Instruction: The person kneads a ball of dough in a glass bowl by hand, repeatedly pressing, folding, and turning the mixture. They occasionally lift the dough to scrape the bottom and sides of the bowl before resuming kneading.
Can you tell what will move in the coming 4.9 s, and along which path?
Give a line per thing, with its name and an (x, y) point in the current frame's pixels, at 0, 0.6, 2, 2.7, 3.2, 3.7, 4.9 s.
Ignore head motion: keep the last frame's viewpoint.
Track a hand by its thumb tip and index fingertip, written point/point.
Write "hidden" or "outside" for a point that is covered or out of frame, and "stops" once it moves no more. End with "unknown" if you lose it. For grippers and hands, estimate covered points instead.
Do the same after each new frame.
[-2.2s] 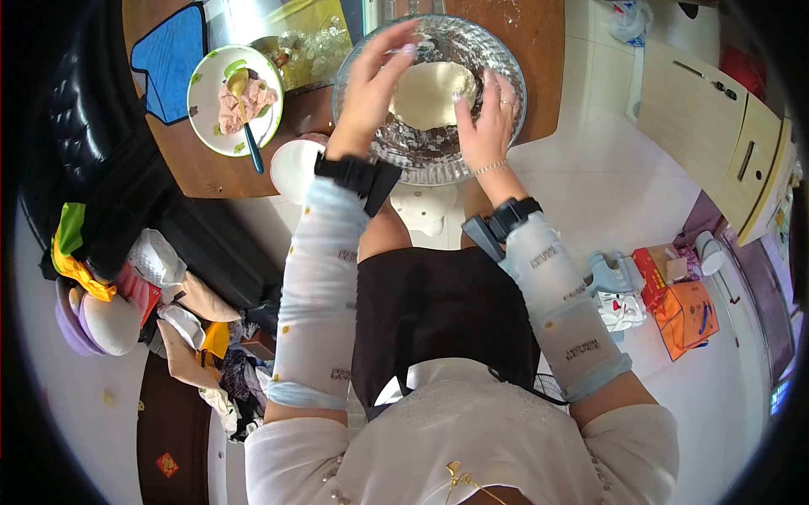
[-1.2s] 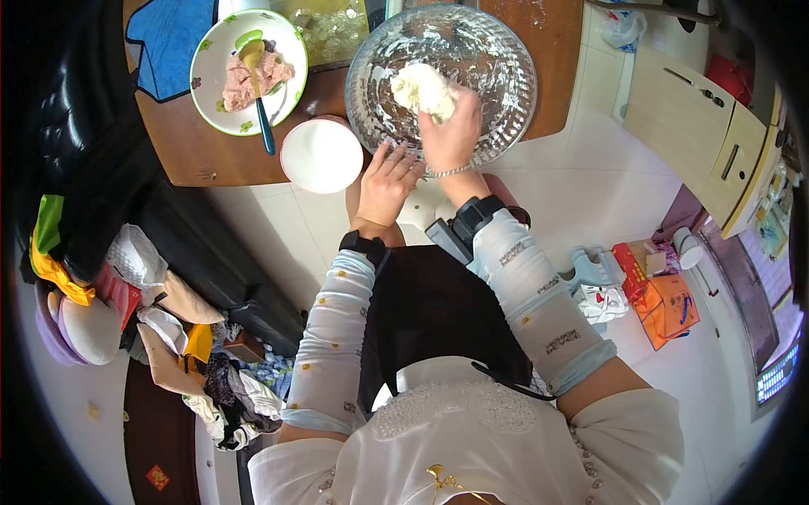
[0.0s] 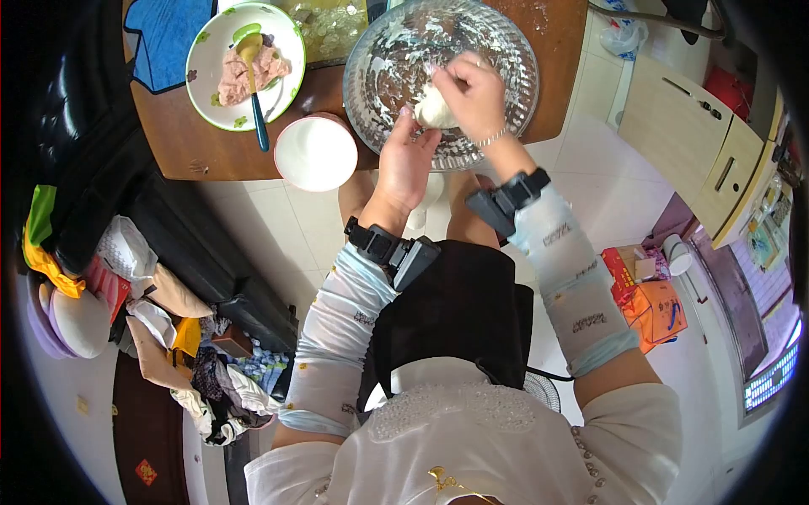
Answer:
ball of white dough: (441, 102) (437, 93) (426, 66) (428, 60) (428, 77) (428, 81) (435, 113)
left hand: (404, 109)/(419, 101) (432, 77)/(415, 54) (480, 73)/(469, 46) (494, 66)/(482, 38) (388, 75)/(370, 53) (403, 48)/(407, 49) (464, 110)/(469, 70)
right hand: (429, 76)/(439, 71) (462, 61)/(453, 60) (496, 80)/(534, 46) (497, 82)/(542, 45) (452, 42)/(443, 31) (439, 45)/(443, 34) (507, 85)/(547, 63)

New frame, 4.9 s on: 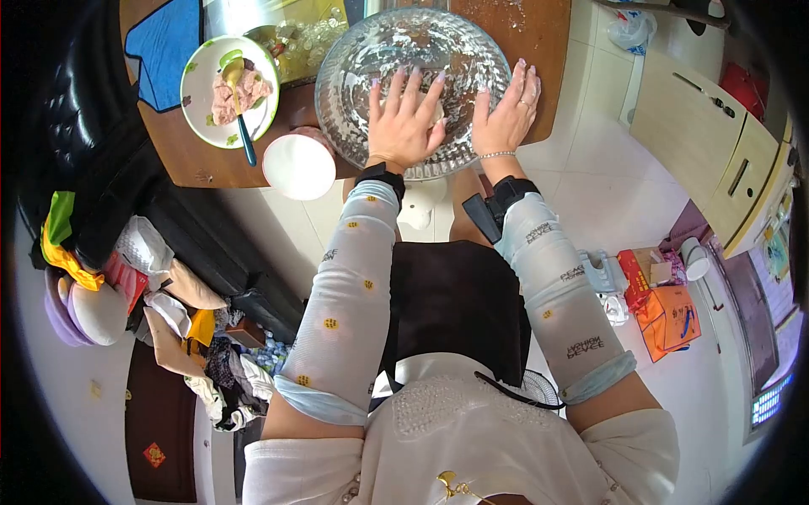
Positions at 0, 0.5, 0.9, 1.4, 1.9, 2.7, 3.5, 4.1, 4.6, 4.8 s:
ball of white dough: (412, 121) (409, 111) (411, 112) (413, 102) (412, 100) (421, 101) stops
left hand: (438, 117)/(438, 77) (448, 112)/(455, 71) (451, 119)/(459, 75) (458, 112)/(459, 74) (437, 132)/(455, 95) (395, 152)/(403, 113) (403, 167)/(405, 130) (503, 171)/(469, 119) (483, 181)/(468, 138) (500, 176)/(489, 133)
right hand: (481, 89)/(522, 62) (475, 91)/(519, 62) (475, 93)/(518, 62) (475, 93)/(524, 63) (470, 112)/(492, 83) (331, 265)/(330, 177) (386, 259)/(397, 160) (385, 307)/(378, 208) (381, 314)/(376, 215) (388, 294)/(396, 194)

